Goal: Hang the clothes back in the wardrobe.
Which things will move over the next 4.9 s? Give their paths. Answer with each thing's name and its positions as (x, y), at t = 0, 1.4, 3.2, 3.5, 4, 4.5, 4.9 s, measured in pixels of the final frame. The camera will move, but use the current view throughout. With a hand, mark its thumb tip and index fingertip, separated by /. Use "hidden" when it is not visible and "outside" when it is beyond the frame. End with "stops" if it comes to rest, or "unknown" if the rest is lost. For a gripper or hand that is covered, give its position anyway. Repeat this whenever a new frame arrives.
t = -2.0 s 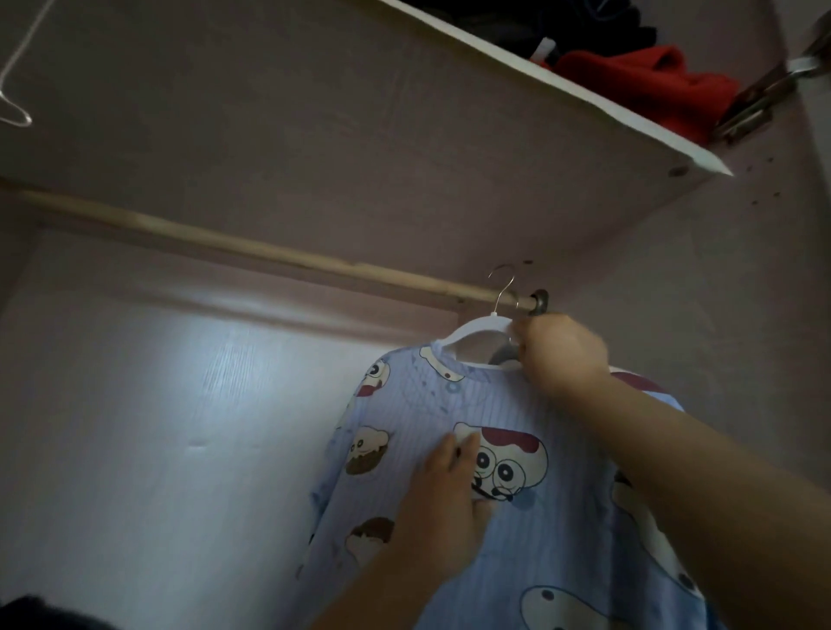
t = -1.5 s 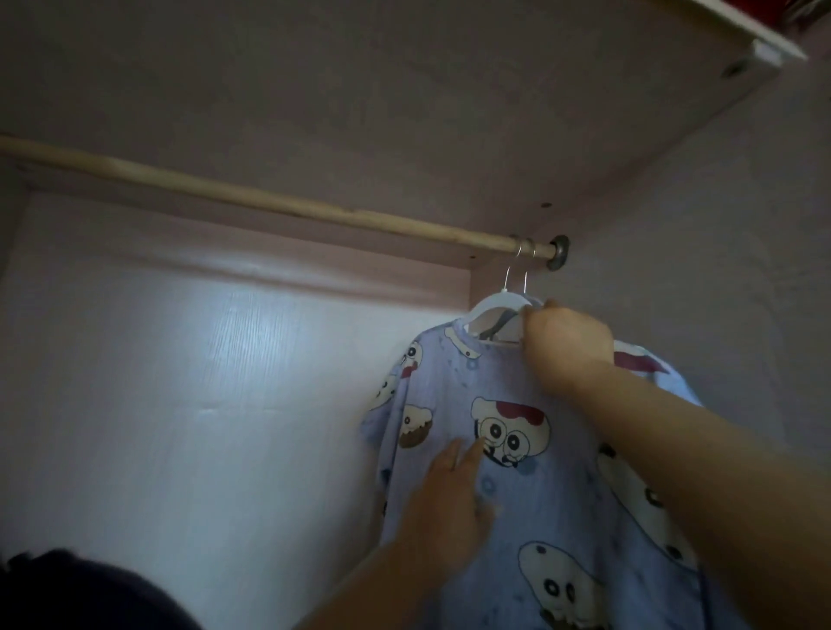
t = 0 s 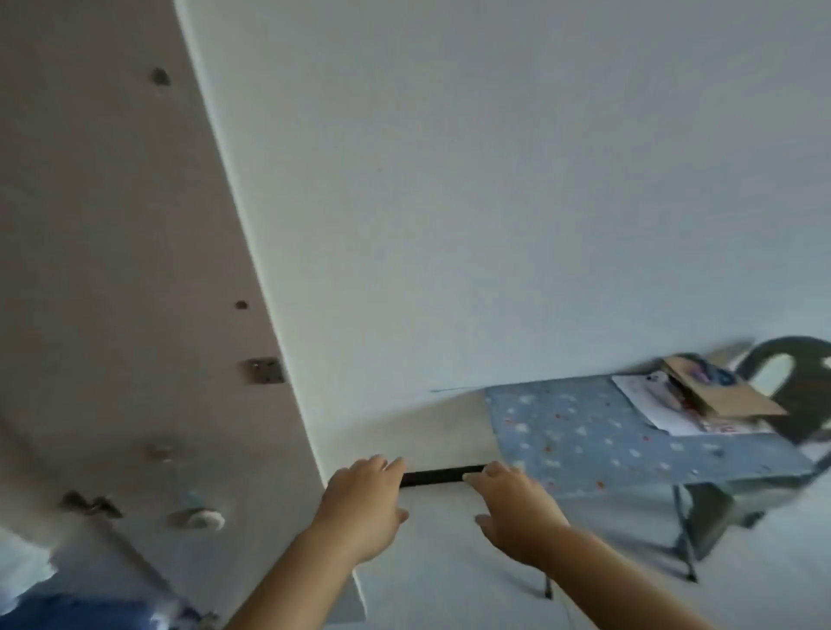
yellow nightdress with red trim on hanger: hidden outside outside outside outside (727, 506) (423, 571)
left hand: (410, 499)/(404, 458) outside outside outside outside (739, 437)/(777, 329) (338, 482)/(272, 355)

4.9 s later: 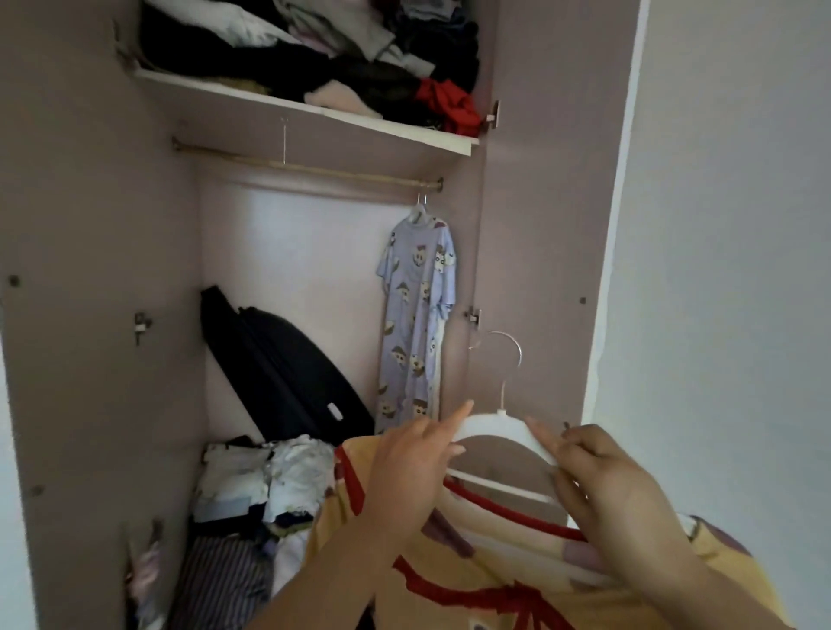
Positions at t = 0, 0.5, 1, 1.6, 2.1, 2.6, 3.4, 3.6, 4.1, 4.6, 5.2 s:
yellow nightdress with red trim on hanger: (487, 591) (361, 399) (385, 311) (407, 271) (414, 272) (399, 308) stops
left hand: (463, 448)/(473, 398) (357, 315)/(369, 290) (366, 255)/(361, 235) (391, 244)/(389, 231) (401, 260)/(398, 250) (396, 279)/(395, 267) (451, 461)/(466, 438) (525, 559)/(550, 535) unknown
right hand: (559, 509)/(530, 429) (410, 331)/(401, 304) (399, 238)/(390, 222) (414, 211)/(411, 205) (413, 220)/(411, 216) (401, 252)/(395, 246) (481, 472)/(490, 454) (568, 610)/(585, 587) unknown

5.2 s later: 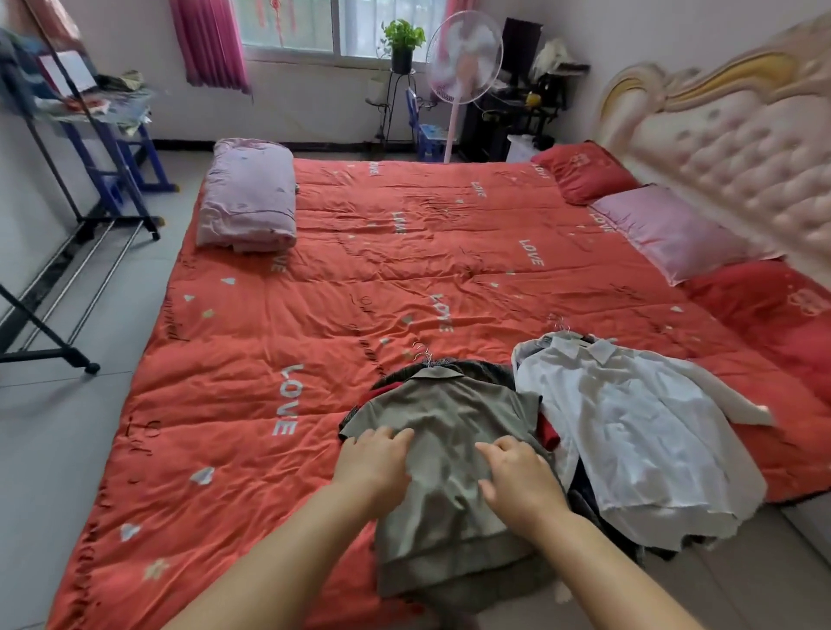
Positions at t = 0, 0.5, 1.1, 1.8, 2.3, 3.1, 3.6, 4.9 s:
olive green collared shirt on hanger: (448, 474) (448, 474) (460, 458) (451, 433) (388, 470) hidden hidden hidden
left hand: (412, 464)/(415, 420) (425, 382)/(415, 361) (428, 403)/(410, 374) (410, 392)/(400, 362) (307, 459)/(260, 424) unknown
right hand: (476, 471)/(471, 433) (465, 373)/(460, 360) (450, 401)/(451, 370) (451, 384)/(440, 352) (369, 417)/(337, 365) unknown

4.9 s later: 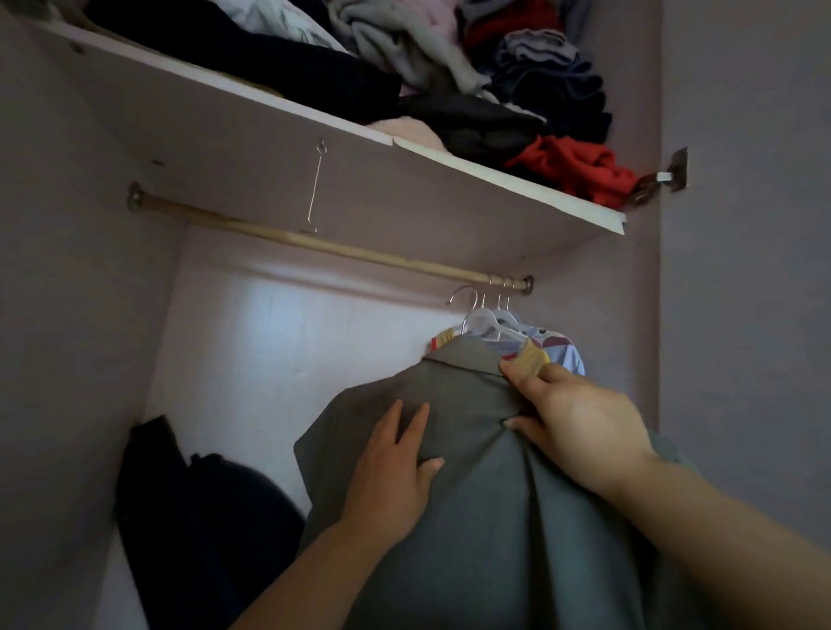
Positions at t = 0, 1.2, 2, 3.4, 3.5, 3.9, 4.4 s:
olive green collared shirt on hanger: (474, 520) (450, 419) stops
left hand: (441, 443)/(423, 386) (438, 411)/(433, 377) outside unknown
right hand: (501, 403)/(495, 338) (463, 366)/(458, 340) outside unknown

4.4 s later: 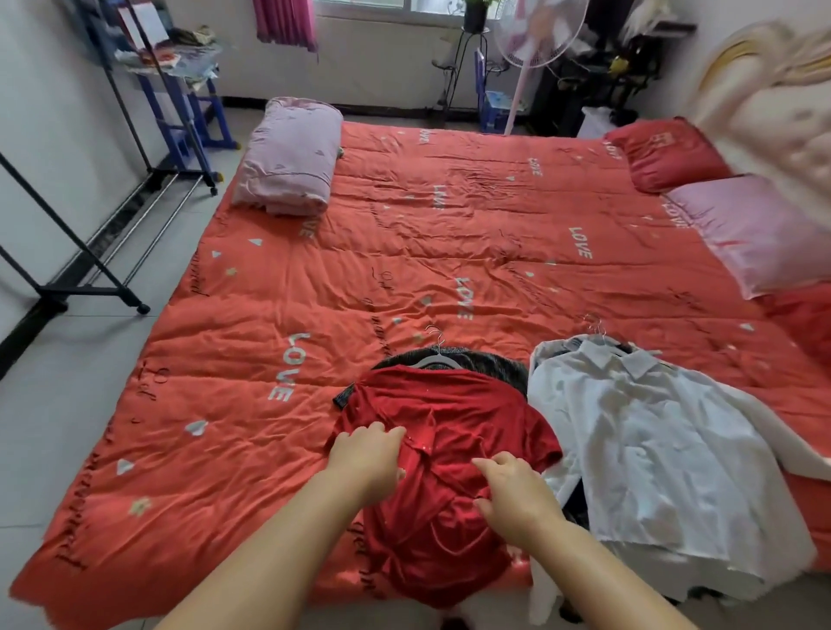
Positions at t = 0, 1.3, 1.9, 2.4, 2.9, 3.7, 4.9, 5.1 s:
red T-shirt on hanger: (441, 468) (452, 458) (439, 436) outside hidden hidden hidden hidden
left hand: (406, 463)/(402, 421) (424, 384)/(415, 368) (402, 351)/(385, 321) outside unknown
right hand: (468, 493)/(469, 449) (448, 361)/(444, 353) (416, 349)/(405, 338) outside unknown

